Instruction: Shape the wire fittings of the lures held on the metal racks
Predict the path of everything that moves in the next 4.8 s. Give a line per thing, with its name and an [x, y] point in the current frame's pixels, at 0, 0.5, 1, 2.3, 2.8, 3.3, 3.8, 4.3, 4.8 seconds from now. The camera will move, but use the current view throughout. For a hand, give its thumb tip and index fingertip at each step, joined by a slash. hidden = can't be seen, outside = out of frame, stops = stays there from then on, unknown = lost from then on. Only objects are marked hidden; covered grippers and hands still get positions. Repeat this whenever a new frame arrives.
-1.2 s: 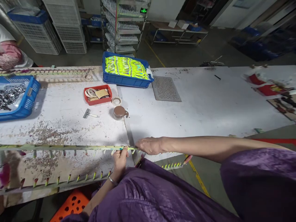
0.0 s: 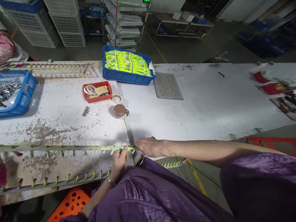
right hand: [144, 150]/[140, 149] [136, 147]/[137, 145] [137, 146]/[137, 146] [142, 147]/[140, 149] [135, 141]/[134, 142] unknown

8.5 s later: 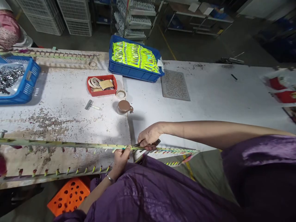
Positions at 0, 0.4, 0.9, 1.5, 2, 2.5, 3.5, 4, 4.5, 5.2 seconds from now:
right hand: [140, 152]/[146, 149] [139, 148]/[144, 148] [144, 149]/[149, 150] [144, 148]/[149, 149] [145, 148]/[146, 149] [140, 140]/[141, 142] [140, 154]/[146, 154] [140, 155]/[146, 154] [147, 150]/[151, 153] [139, 139]/[140, 141]

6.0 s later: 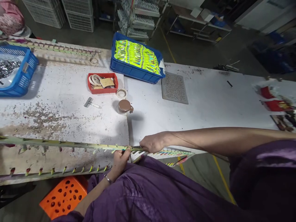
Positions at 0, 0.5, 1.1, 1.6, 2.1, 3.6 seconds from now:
right hand: [147, 151]/[149, 153] [144, 145]/[144, 147] [145, 143]/[142, 144] [150, 152]/[148, 153] [145, 142]/[143, 144] [144, 149]/[142, 148]

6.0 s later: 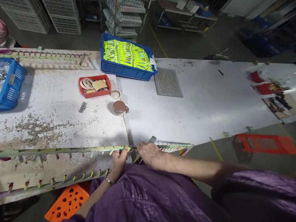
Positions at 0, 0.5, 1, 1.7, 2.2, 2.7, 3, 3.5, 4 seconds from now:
small metal pliers: [136, 147] [134, 145] [133, 143] [137, 146] [134, 146] [134, 146] [133, 145] [130, 142] [134, 138]

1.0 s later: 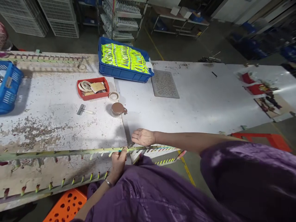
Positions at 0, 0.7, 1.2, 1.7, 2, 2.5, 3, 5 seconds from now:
right hand: [134, 141]/[134, 141] [145, 155]/[140, 151] [138, 159]/[136, 153] [139, 150]/[137, 148] [136, 143]/[136, 143] [130, 140]/[131, 140] [137, 144]/[137, 144] [141, 149]/[138, 148]

